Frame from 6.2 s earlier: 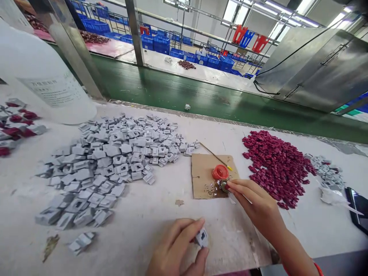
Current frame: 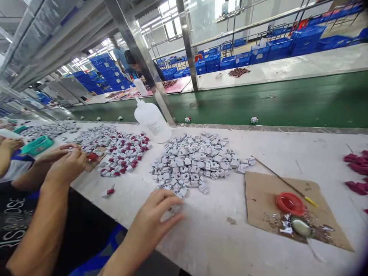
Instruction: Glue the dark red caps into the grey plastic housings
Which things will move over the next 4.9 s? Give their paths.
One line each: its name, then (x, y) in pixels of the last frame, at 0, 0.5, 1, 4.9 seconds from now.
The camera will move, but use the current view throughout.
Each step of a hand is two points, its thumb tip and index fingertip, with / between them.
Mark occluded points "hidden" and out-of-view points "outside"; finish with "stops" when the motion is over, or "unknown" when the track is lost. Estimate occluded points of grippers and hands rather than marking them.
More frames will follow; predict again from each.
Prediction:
grey plastic housing: (175, 209) (209, 234) (258, 271) outside
dark red cap: hidden (338, 256) (310, 225) (308, 228)

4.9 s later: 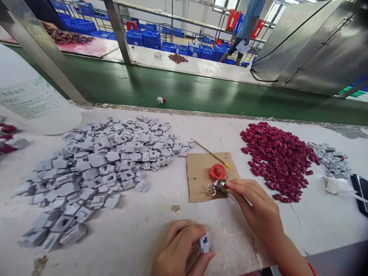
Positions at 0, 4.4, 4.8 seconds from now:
left hand: (206, 245)/(205, 233) (197, 253)/(204, 236) (203, 246)/(206, 231)

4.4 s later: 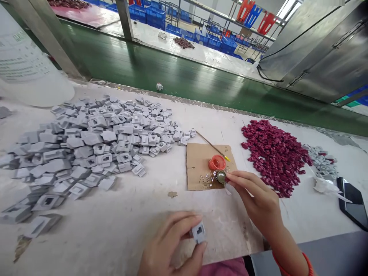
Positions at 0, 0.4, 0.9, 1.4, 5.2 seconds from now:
dark red cap: (228, 179) (225, 179) (233, 181) (239, 190) (230, 179)
left hand: (193, 237)/(201, 221) (199, 231)/(202, 218) stops
right hand: (236, 183)/(228, 177) (230, 181)/(223, 179) (238, 187)/(253, 176) (244, 198)/(247, 191) (238, 189)/(232, 181)

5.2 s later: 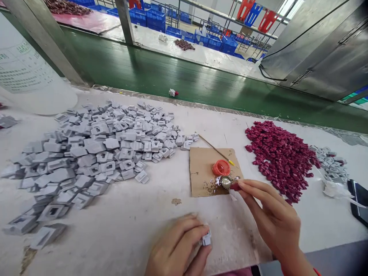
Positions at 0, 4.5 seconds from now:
right hand: (244, 196)/(238, 189) (236, 189)/(235, 184)

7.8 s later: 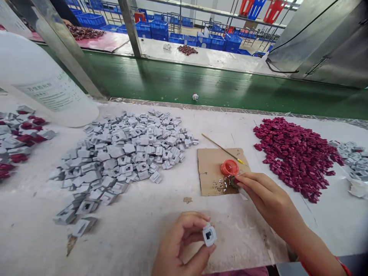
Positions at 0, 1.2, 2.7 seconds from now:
dark red cap: (236, 181) (237, 180) (207, 236)
left hand: (210, 245)/(208, 230) (208, 239)/(206, 232) (201, 235)/(203, 240)
right hand: (245, 186)/(236, 181) (245, 185)/(238, 180) (215, 245)/(207, 239)

